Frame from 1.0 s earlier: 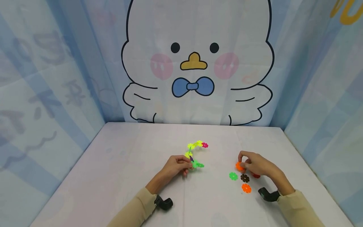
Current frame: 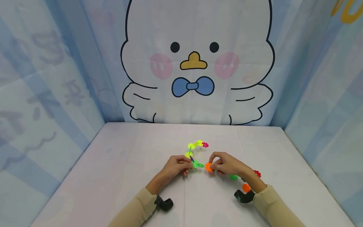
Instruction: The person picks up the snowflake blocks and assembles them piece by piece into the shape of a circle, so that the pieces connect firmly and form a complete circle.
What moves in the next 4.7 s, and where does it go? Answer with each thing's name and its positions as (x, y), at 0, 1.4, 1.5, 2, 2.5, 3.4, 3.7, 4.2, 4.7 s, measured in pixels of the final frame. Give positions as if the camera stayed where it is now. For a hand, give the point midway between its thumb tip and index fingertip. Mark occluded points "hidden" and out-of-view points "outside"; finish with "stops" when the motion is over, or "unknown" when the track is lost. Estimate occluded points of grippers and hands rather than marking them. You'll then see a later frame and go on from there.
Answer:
multicolored snowflake block chain: hidden (190, 145) (191, 145) (193, 144) (196, 143) (206, 144) stops
orange snowflake block: (209, 167) (206, 167) (206, 167) (205, 167) (204, 167) (199, 167) stops
right hand: (210, 165) (208, 165) (208, 165) (206, 166) (206, 165) (202, 166) (202, 167) (207, 164) (238, 164)

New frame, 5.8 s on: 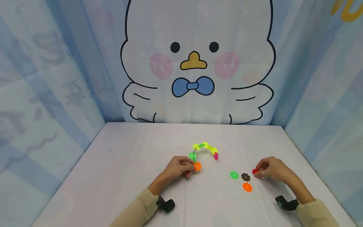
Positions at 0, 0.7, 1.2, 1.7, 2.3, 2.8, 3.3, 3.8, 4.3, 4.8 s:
red snowflake block: (256, 172) (256, 171) (254, 167) (234, 165) (209, 163) (204, 165) (205, 163) (203, 165) (201, 163) (199, 162)
right hand: (256, 171) (257, 171) (251, 169) (232, 164) (209, 162) (204, 165) (205, 164) (204, 165) (202, 164) (200, 163)

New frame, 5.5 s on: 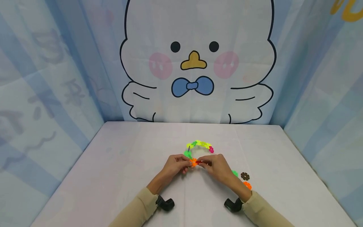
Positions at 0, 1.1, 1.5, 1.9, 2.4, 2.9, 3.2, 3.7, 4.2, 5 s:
brown snowflake block: (245, 176) (245, 176) (244, 175) (244, 175) (243, 175) (245, 175) (243, 173) (227, 166) (211, 165) (205, 165)
right hand: (198, 162) (240, 171) (243, 174) (244, 175) (243, 174) (244, 174) (242, 170) (226, 164) (212, 164) (206, 164)

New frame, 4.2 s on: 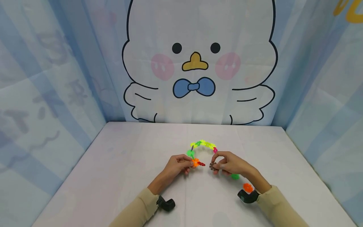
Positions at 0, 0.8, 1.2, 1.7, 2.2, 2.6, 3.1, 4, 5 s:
orange snowflake block: (196, 163) (195, 162) (195, 163) (195, 163) (194, 163) (194, 164) (193, 163) (193, 161) (192, 155)
red snowflake block: (202, 164) (201, 164) (200, 165) (200, 165) (199, 165) (199, 166) (198, 165) (198, 163) (195, 160)
brown snowflake block: (213, 166) (206, 166) (206, 167) (206, 168) (205, 168) (205, 169) (204, 168) (203, 166) (198, 165)
right hand: (213, 165) (207, 165) (207, 165) (206, 166) (206, 166) (206, 167) (205, 167) (204, 166) (202, 165)

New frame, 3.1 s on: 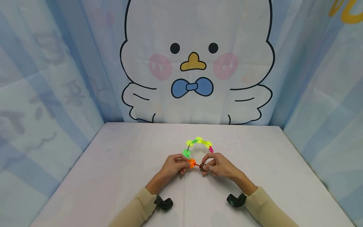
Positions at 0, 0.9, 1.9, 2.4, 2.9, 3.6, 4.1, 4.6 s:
orange snowflake block: (192, 163) (192, 161) (191, 155) stops
red snowflake block: (197, 165) (197, 163) (194, 160) (192, 160) stops
brown snowflake block: (202, 168) (201, 166) (197, 165) stops
right hand: (203, 166) (203, 166) (200, 164) (200, 165) (224, 167) (232, 175) stops

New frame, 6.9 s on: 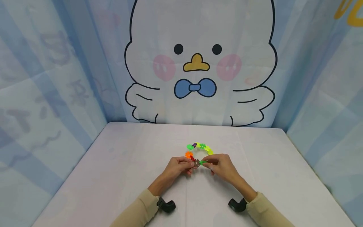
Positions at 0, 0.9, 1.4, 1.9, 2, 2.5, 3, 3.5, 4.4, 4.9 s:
orange snowflake block: (249, 188) (249, 188) (249, 188) (249, 188) (249, 188) (249, 188) (248, 188) (249, 189) (249, 189) (233, 181)
right hand: (203, 163) (201, 162) (200, 162) (200, 163) (202, 162) (232, 175) (247, 189) (249, 190) (249, 187) (234, 179)

